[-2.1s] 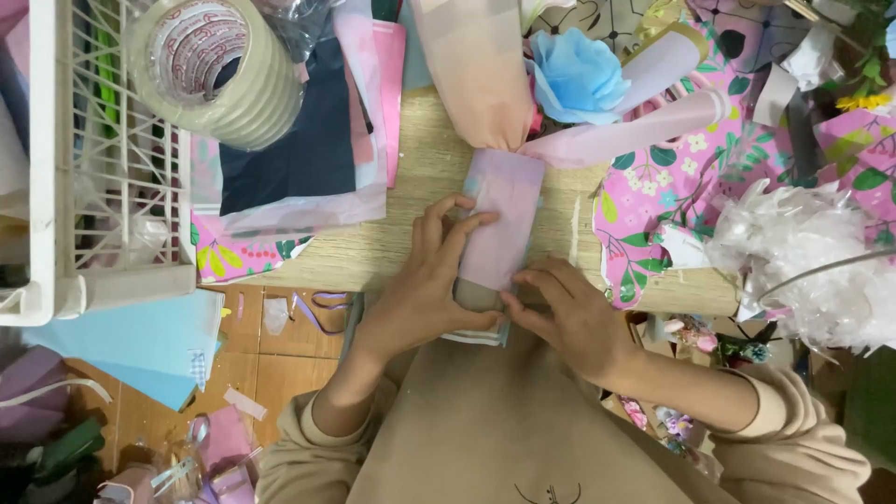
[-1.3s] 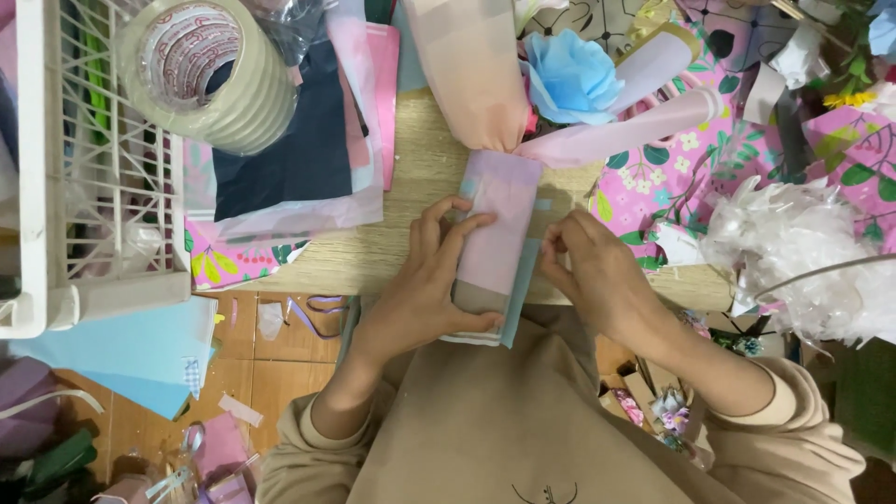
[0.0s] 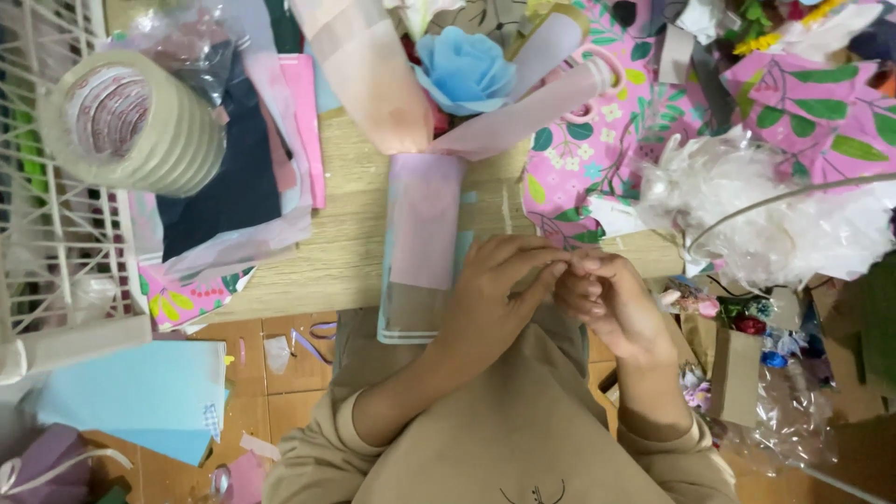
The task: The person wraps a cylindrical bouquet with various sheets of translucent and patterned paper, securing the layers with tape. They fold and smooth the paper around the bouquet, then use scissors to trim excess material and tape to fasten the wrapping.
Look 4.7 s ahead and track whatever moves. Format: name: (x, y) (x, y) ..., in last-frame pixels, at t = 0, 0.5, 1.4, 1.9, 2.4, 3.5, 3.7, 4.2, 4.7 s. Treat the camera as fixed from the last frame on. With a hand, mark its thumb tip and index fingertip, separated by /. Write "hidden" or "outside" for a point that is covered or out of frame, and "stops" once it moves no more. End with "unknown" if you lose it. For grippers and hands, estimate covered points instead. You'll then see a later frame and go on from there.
paper-wrapped flower bouquet: (427, 148) (427, 148) (427, 148) (434, 140) (390, 130) (384, 158) (385, 178) (387, 181) (334, 182)
light blue wrapping sheet with a clear band: (462, 252) (462, 252) (462, 252) (462, 252) (470, 269) (499, 268) (494, 271) (492, 283) (500, 277)
left hand: (561, 269)/(568, 256) (677, 205)/(677, 197) (660, 237)/(690, 194) (467, 238)/(387, 166) (432, 246)/(387, 168) (421, 243)/(396, 190) (421, 274)/(385, 190) (401, 287)/(395, 216) (391, 278)/(375, 199)
right hand: (582, 260)/(574, 275) (657, 245)/(656, 249) (658, 244)/(636, 231) (471, 238)/(486, 212) (513, 219)/(499, 222) (551, 212)/(557, 207) (509, 227)/(528, 214) (517, 225)/(522, 214) (532, 232)/(537, 224)

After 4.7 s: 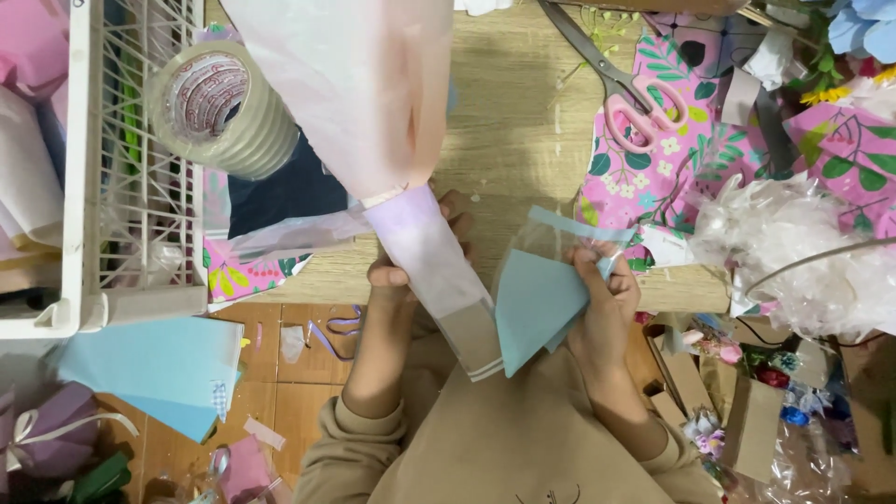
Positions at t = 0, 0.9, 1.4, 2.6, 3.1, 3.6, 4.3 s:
paper-wrapped flower bouquet: (392, 182) (355, 172) (346, 172) (348, 142) (354, 127) (357, 123) (367, 115)
light blue wrapping sheet with a clear band: (546, 291) (606, 269) (606, 270) (560, 244) (535, 250) (524, 261) (529, 270)
left hand: (437, 280)/(431, 203) (410, 261)/(383, 183) (402, 256)/(377, 176) (388, 233)/(376, 179) (381, 220)/(392, 180) (389, 209)/(401, 174) (398, 198)/(413, 165)
right hand: (581, 251)/(586, 244) (672, 254)/(678, 252) (672, 252)/(676, 254) (504, 317)/(510, 296) (527, 311)/(524, 310) (533, 318)/(529, 319) (533, 324)/(533, 323)

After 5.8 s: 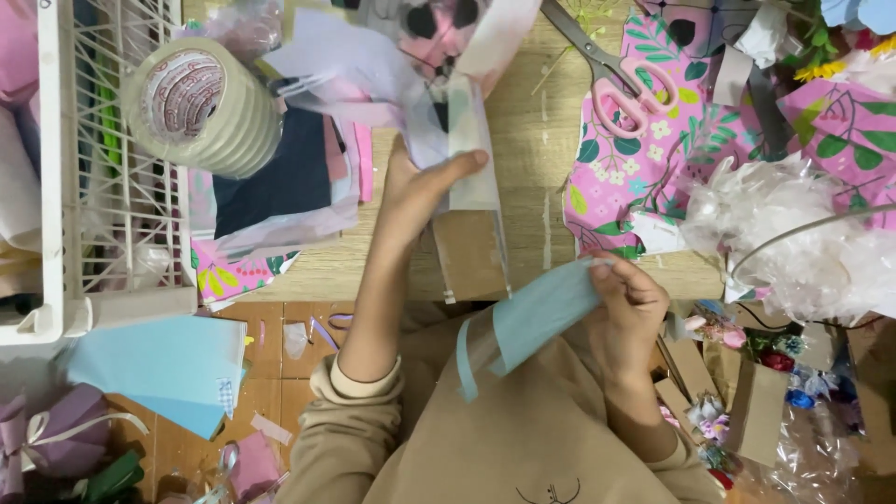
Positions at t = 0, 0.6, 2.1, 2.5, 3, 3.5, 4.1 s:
paper-wrapped flower bouquet: (445, 87) (465, 97) stops
light blue wrapping sheet with a clear band: (529, 322) (522, 271) (522, 308) (529, 325) (520, 287) (502, 348) (475, 371)
left hand: (506, 150)/(445, 118) (436, 186)/(334, 118) (569, 302)/(575, 291) (561, 303)/(568, 299) (554, 306)/(563, 317) (542, 311)/(555, 325) (526, 340)/(526, 363)
right hand: (599, 265)/(601, 255) (603, 251)/(615, 231) (580, 307)/(578, 302) (574, 302)/(574, 302) (572, 298)/(565, 308) (575, 299)/(565, 309) (551, 386)/(530, 337)

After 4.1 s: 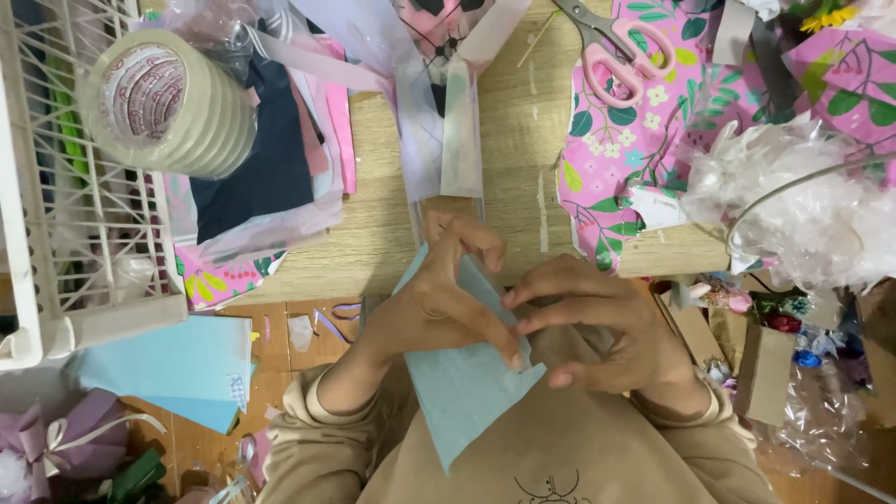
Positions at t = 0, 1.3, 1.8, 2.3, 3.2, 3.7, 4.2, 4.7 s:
light blue wrapping sheet with a clear band: (465, 371) (479, 361) (487, 345) (495, 334) (516, 337) (539, 321) (562, 326) (540, 299)
left hand: (517, 336)/(518, 359) (532, 306)/(539, 336) (543, 295)/(543, 308) (551, 288)/(551, 297) (531, 304)/(536, 320) (528, 310)/(528, 330) (516, 304)/(508, 325) (552, 249)/(561, 245)
right hand: (545, 382)/(521, 332) (547, 349)/(550, 343) (557, 314)/(563, 298) (552, 306)/(557, 297) (564, 290)/(562, 285) (569, 275)/(569, 279) (574, 255)/(584, 259) (540, 238)/(547, 249)

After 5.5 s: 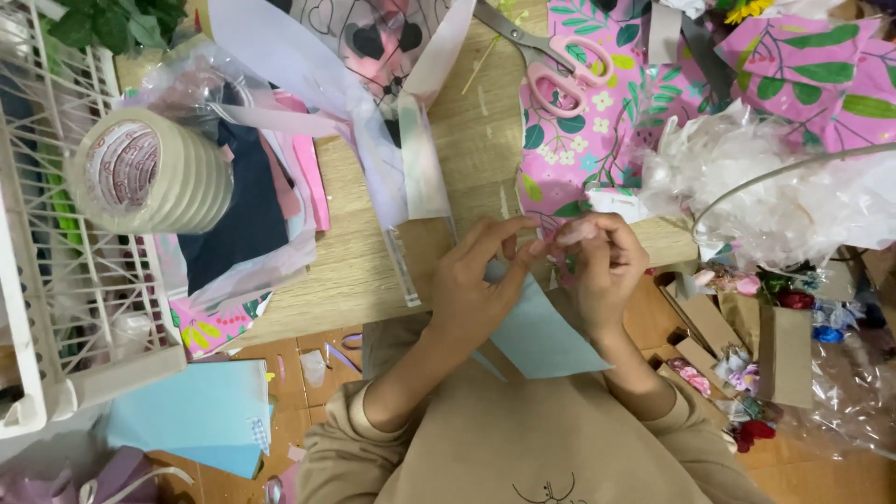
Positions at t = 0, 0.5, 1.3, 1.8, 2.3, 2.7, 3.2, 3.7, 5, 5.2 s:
light blue wrapping sheet with a clear band: (535, 328) (612, 289) (598, 257) (481, 258) (512, 195) (508, 201) (503, 297) (498, 305) (497, 330) (507, 315)
left hand: (541, 242)/(537, 223) (705, 196)/(706, 188) (624, 149)/(601, 139) (421, 161)/(416, 151) (437, 250)/(418, 222) (441, 255)/(423, 232) (460, 294)/(466, 277) (491, 282)/(494, 271) (475, 301)/(478, 313) (446, 298)/(448, 310)
right hand: (587, 218)/(566, 231) (692, 220)/(676, 215) (706, 241)/(625, 191) (518, 252)/(520, 235) (591, 180)/(583, 177) (593, 182)/(609, 155) (497, 280)/(486, 273) (498, 287)/(493, 276) (511, 281)/(505, 282) (528, 273)/(522, 266)

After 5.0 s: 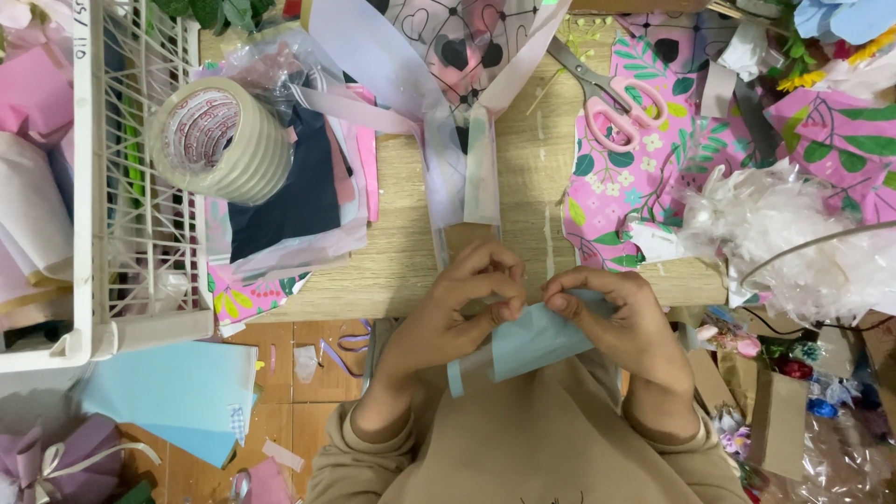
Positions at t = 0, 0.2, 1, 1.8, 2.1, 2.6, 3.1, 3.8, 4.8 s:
light blue wrapping sheet with a clear band: (535, 339) (546, 326) (548, 296) (563, 335) (565, 339) (640, 324) (632, 317) (596, 318) (613, 344)
left hand: (524, 305)/(525, 318) (496, 299)/(494, 311) (446, 270)/(456, 273) (562, 296)/(565, 286) (575, 271)/(579, 267) (625, 271)/(659, 233) (637, 267)/(620, 188) (627, 295)/(647, 249) (654, 251)/(648, 281)
right hand: (551, 295)/(543, 296) (567, 290)/(561, 283) (581, 265)/(577, 243) (561, 292)/(571, 285) (586, 286)/(586, 297) (717, 265)/(714, 244) (703, 283)/(752, 256) (643, 274)/(645, 262) (653, 271)/(655, 275)

